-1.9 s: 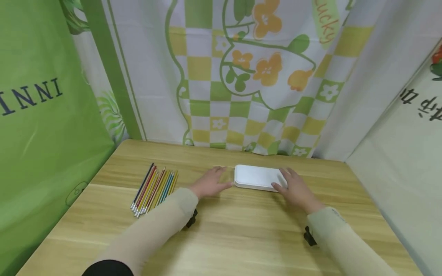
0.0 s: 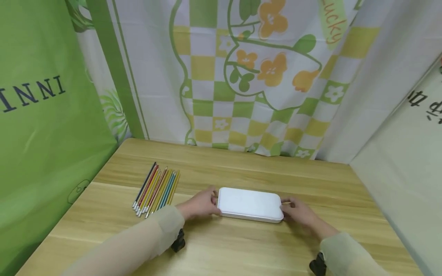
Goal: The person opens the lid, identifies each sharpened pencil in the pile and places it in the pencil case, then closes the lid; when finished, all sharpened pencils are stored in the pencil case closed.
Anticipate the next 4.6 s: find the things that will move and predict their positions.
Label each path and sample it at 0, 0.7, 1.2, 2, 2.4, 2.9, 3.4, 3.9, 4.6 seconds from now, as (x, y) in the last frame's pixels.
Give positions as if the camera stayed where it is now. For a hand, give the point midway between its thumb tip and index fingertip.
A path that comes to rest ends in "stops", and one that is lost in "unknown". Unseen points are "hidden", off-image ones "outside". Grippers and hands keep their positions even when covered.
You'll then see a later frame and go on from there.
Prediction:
white pencil case: (250, 205) (250, 201) (249, 201) (247, 196) (246, 196) (245, 200) (247, 198) (246, 195) (240, 197)
left hand: (224, 205) (226, 195) (228, 197) (229, 196) (227, 193) (225, 193) (227, 200) (225, 202) (219, 201)

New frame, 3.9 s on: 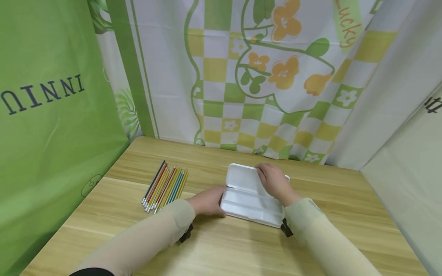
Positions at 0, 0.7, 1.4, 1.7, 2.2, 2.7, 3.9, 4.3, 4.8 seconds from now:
right hand: (259, 168) (263, 185) (277, 182) (278, 200) (276, 205) stops

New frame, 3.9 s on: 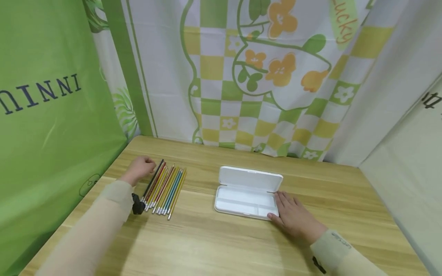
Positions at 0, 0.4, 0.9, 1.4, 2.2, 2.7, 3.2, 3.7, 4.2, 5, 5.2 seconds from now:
yellow sharpened pencil: hidden hidden hidden hidden (159, 182) (167, 173) (194, 175) (222, 185) (241, 195) (249, 199) (250, 200)

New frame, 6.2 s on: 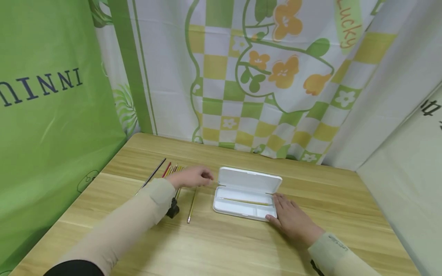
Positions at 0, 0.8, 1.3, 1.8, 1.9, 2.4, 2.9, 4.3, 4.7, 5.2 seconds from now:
yellow sharpened pencil: hidden hidden hidden hidden hidden (158, 187) (160, 188) (190, 166) (212, 166) (236, 184)
left hand: (215, 180) (172, 166) (170, 171) (167, 172) (167, 172) (167, 173) (168, 175) (204, 158) (226, 164) (248, 184)

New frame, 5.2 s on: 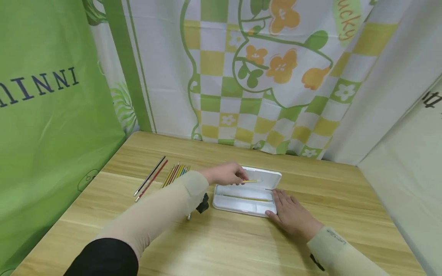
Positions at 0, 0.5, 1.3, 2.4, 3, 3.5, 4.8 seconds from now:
yellow sharpened pencil: (235, 182) (244, 191) (249, 197) (246, 194) stops
left hand: (247, 181) (254, 191) (253, 194) (239, 191) (198, 167) (172, 168) (170, 181)

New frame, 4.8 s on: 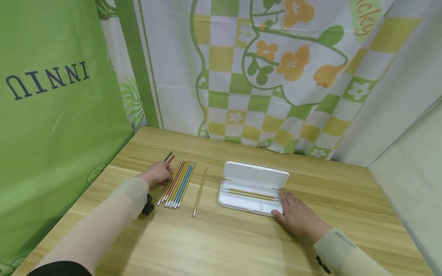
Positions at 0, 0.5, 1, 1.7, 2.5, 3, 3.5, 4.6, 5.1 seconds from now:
yellow sharpened pencil: (169, 182) (169, 183) (170, 179) (188, 167) (227, 176) (242, 187) (249, 190) (254, 193) (256, 193)
left hand: (176, 177) (176, 178) (180, 170) (199, 161) (235, 176) (249, 187) (256, 189) stops

